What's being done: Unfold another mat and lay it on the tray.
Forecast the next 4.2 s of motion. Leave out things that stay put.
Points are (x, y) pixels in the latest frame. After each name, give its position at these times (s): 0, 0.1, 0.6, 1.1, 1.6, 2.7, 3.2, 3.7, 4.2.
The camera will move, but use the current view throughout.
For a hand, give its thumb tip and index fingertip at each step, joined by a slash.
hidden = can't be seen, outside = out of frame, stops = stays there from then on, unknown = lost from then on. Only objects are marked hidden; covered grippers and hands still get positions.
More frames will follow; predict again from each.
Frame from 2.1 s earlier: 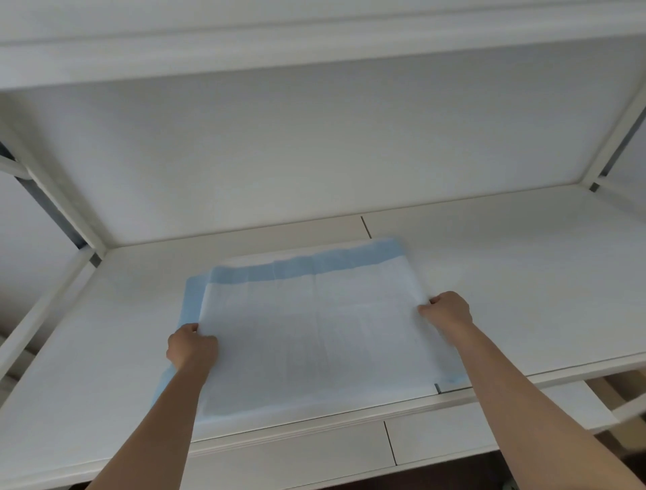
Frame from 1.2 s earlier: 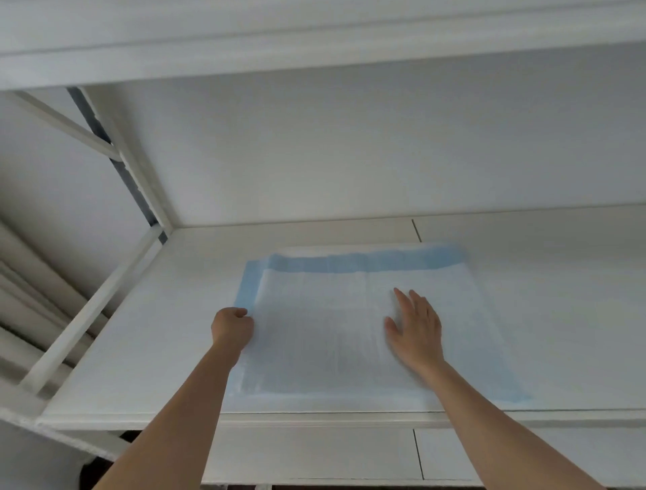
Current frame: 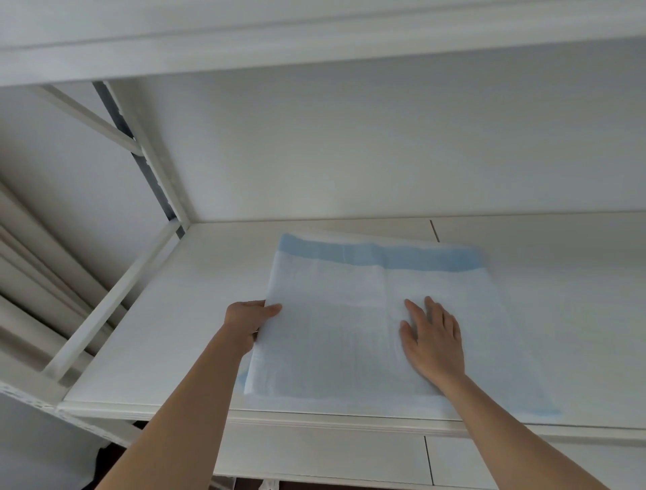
left hand: (284, 312)/(277, 308) (284, 309)/(278, 306) (285, 298)/(287, 302) (285, 314)/(288, 320) (285, 317)/(286, 318) (293, 280)/(300, 288) (290, 286)/(290, 291) (287, 293)/(280, 296) (291, 311)/(281, 317)

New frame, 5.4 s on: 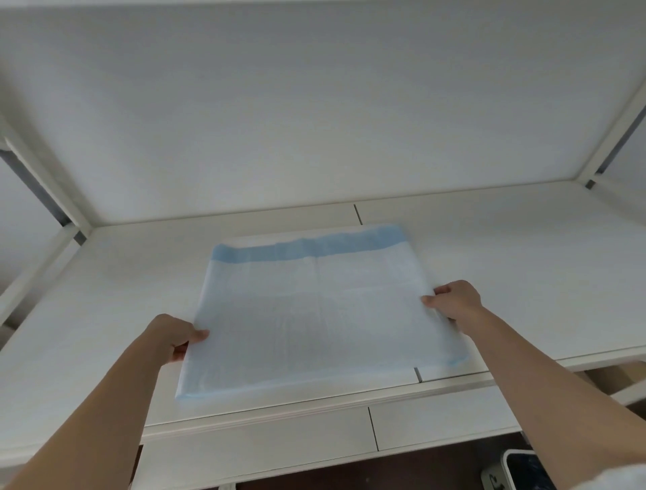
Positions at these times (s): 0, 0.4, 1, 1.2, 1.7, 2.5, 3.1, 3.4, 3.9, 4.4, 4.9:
left hand: (209, 342)/(198, 337) (212, 335)/(204, 332) (202, 326)/(197, 327) (208, 330)/(197, 332) (205, 333)/(195, 328) (280, 305)/(252, 282) (300, 268)/(292, 249) (275, 266)/(255, 248) (269, 265)/(246, 248) (282, 261)/(259, 246) (296, 316)/(269, 293)
right hand: (421, 299)/(429, 299) (429, 288)/(435, 288) (440, 297)/(444, 307) (435, 295)/(437, 310) (433, 306)/(443, 305) (329, 278)/(342, 256) (312, 266)/(316, 249) (352, 254)/(363, 236) (364, 247)/(385, 233) (348, 267)/(365, 252) (307, 317)/(323, 288)

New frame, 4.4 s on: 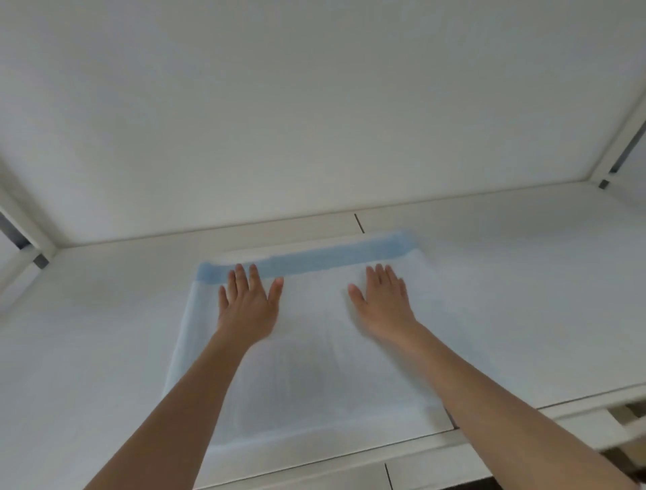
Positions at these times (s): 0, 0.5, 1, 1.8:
left hand: (277, 281)/(249, 263) (295, 348)/(262, 320) (272, 344)/(240, 318) (193, 354)/(176, 348)
right hand: (354, 284)/(373, 265) (310, 352)/(326, 311) (385, 331)/(395, 298) (464, 326)/(460, 310)

